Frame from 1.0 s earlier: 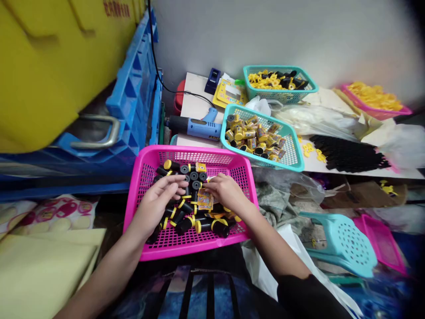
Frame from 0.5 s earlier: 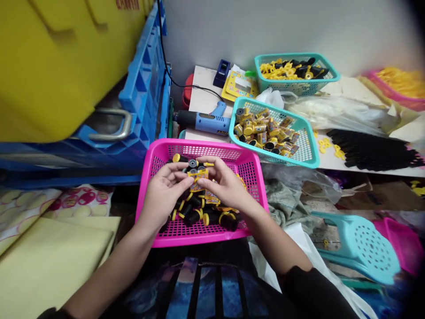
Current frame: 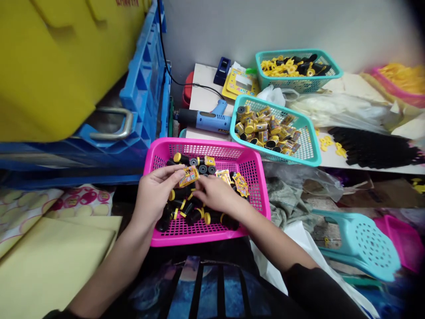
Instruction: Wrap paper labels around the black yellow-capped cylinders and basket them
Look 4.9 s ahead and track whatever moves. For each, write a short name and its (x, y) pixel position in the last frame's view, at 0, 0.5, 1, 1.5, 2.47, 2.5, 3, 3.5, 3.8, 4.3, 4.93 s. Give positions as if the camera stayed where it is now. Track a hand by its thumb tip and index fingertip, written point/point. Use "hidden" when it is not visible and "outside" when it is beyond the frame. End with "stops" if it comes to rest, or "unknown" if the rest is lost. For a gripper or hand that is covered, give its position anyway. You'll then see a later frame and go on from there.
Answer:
yellow printed label: (189, 176) (184, 175) (187, 178) (185, 176) (191, 188) (191, 189) (193, 187) hidden hidden hidden hidden
black yellow-capped cylinder: hidden (198, 194) (209, 175) (203, 174) (199, 189) (199, 189) (200, 186) hidden hidden hidden hidden
yellow printed label: hidden hidden hidden hidden hidden hidden hidden hidden hidden (194, 178) (180, 173)
left hand: (186, 170)/(183, 166) (175, 170)/(177, 168) (181, 172)/(181, 169) (193, 176)/(190, 166) (203, 194)/(199, 179) (203, 196)/(200, 179) (204, 192)/(203, 180) (191, 176)/(191, 166) (193, 178)/(196, 174) (202, 182)/(193, 167) (184, 172)/(178, 162)
right hand: (194, 190)/(197, 190) (197, 201)/(191, 187) (213, 180)/(213, 168) (206, 182)/(212, 167) (207, 186)/(196, 171) (207, 186)/(195, 172) (203, 190)/(197, 166) (230, 167)/(233, 168) (216, 181)/(218, 183) (199, 178)/(197, 162) (178, 213)/(188, 202)

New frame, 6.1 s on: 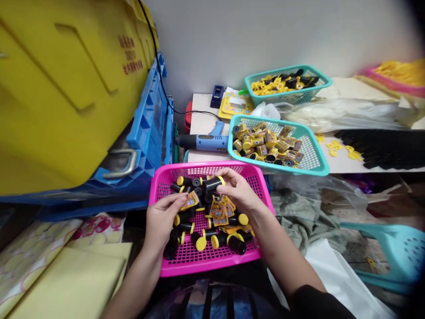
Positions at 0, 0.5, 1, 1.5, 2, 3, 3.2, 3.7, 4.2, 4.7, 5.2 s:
black yellow-capped cylinder: (214, 184) (204, 197) (197, 202) (198, 201) hidden hidden hidden hidden hidden hidden hidden
yellow printed label: hidden hidden hidden hidden hidden (192, 197) (185, 194) (183, 195) (186, 201) (185, 202) (184, 205)
black yellow-capped cylinder: hidden hidden hidden hidden hidden hidden hidden (200, 207) (201, 196) (195, 200) (194, 203)
left hand: (185, 196)/(185, 193) (189, 198)/(189, 195) (198, 209)/(193, 196) (200, 207)/(194, 193) (179, 192)/(179, 185) (191, 198)/(185, 185) (185, 194)/(180, 184) (177, 193)/(176, 191) (182, 195)/(182, 192) (195, 207)/(189, 194) (197, 208)/(193, 195)
right hand: (216, 188)/(217, 176) (202, 200)/(205, 190) (203, 196)/(192, 192) (198, 207)/(193, 193) (224, 194)/(229, 192) (204, 196)/(202, 185) (209, 196)/(214, 196) (195, 220)/(201, 204) (203, 200)/(201, 189) (197, 212)/(198, 196) (198, 197)/(193, 196)

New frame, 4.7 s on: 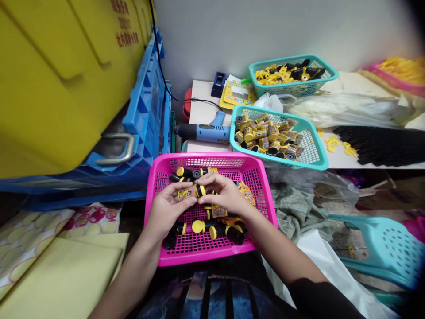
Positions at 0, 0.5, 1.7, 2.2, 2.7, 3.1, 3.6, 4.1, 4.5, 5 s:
yellow printed label: hidden hidden hidden (204, 197) (185, 187) (187, 187) (183, 183) (186, 187) (187, 189) (179, 192)
black yellow-capped cylinder: hidden hidden hidden hidden hidden hidden (210, 174) (202, 179) (201, 183) (194, 187)
left hand: (197, 198)/(190, 185) (199, 200)/(194, 187) (193, 189)/(193, 182) (203, 196)/(198, 188) (185, 184)/(179, 172) (188, 186)/(181, 177) (176, 183)/(176, 181) (181, 186)/(180, 183) (181, 187)/(179, 183) (194, 192)/(188, 182)
right hand: (200, 204)/(200, 187) (200, 188)/(194, 187) (216, 202)/(217, 197) (204, 193)/(195, 171) (200, 184)/(200, 179) (199, 189)/(193, 183) (215, 172)/(201, 165) (205, 181)/(206, 172) (203, 184)/(204, 177) (194, 195)/(194, 182)

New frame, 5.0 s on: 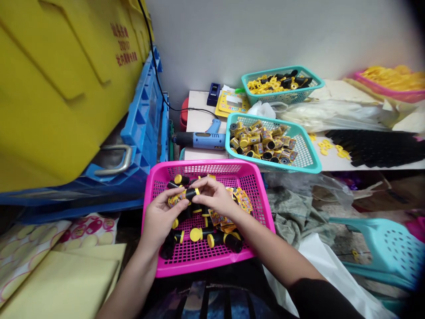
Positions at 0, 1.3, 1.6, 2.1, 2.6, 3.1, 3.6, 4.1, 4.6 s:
yellow printed label: (176, 199) (267, 135) hidden hidden hidden hidden hidden hidden hidden
black yellow-capped cylinder: (190, 194) (267, 135) hidden hidden hidden hidden hidden hidden hidden
black yellow-capped cylinder: hidden hidden hidden hidden hidden hidden hidden (207, 178) (202, 189)
left hand: (190, 200)/(184, 189) (188, 200)/(184, 186) (186, 197)/(187, 189) (187, 195)/(188, 190) (197, 204)/(189, 186) (183, 193)/(178, 191) (180, 192)/(178, 192) stops
right hand: (190, 202)/(191, 189) (262, 146)/(273, 128) (230, 180)/(230, 181) (200, 215)/(195, 211) (191, 198)/(192, 199) (187, 188)/(205, 199) (194, 216)/(189, 200) (213, 172)/(208, 171) (206, 186)/(205, 180)

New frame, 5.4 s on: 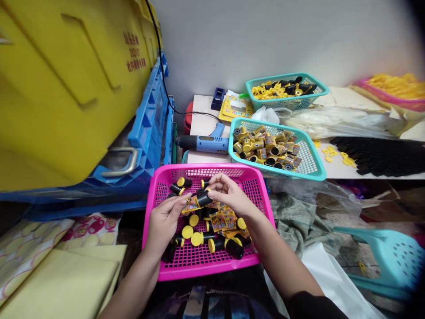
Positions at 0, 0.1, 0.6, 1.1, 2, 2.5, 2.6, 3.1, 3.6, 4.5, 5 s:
black yellow-capped cylinder: (204, 197) (203, 198) (193, 205) (193, 207) (194, 205) hidden hidden hidden hidden hidden hidden
yellow printed label: hidden hidden hidden hidden hidden (214, 203) (214, 203) (208, 196) (190, 195) (179, 196) (184, 198)
left hand: (185, 199)/(191, 195) (185, 199)/(190, 195) (198, 210)/(194, 196) (199, 213)/(194, 201) (190, 204)/(190, 191) (193, 202)/(194, 187) (191, 199)/(192, 189) (188, 198)/(191, 194) (195, 201)/(184, 184) (179, 193)/(177, 191) (181, 196)/(182, 192)
right hand: (208, 194)/(211, 186) (207, 194)/(210, 186) (200, 202)/(198, 192) (195, 203)/(186, 199) (198, 214)/(191, 189) (263, 165)/(263, 159) (241, 187)/(241, 186) (207, 200)/(206, 191) (191, 195)/(189, 192) (194, 220)/(185, 217) (211, 187)/(209, 184)

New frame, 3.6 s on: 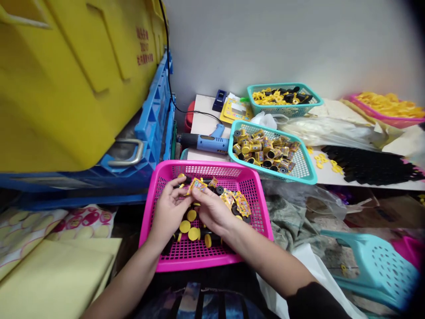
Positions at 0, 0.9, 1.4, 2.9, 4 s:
yellow printed label: (197, 187) (185, 187) (189, 189) (198, 201) (192, 203)
black yellow-capped cylinder: hidden hidden (206, 185) (199, 205) (193, 200)
left hand: (196, 195)/(186, 179) (181, 187)/(179, 185) (183, 190)/(183, 187) (197, 205)/(198, 196) (196, 207)/(191, 198)
right hand: (193, 189)/(191, 187) (193, 216)/(184, 212) (213, 183)/(210, 180) (203, 193)/(191, 191) (197, 210)/(192, 188)

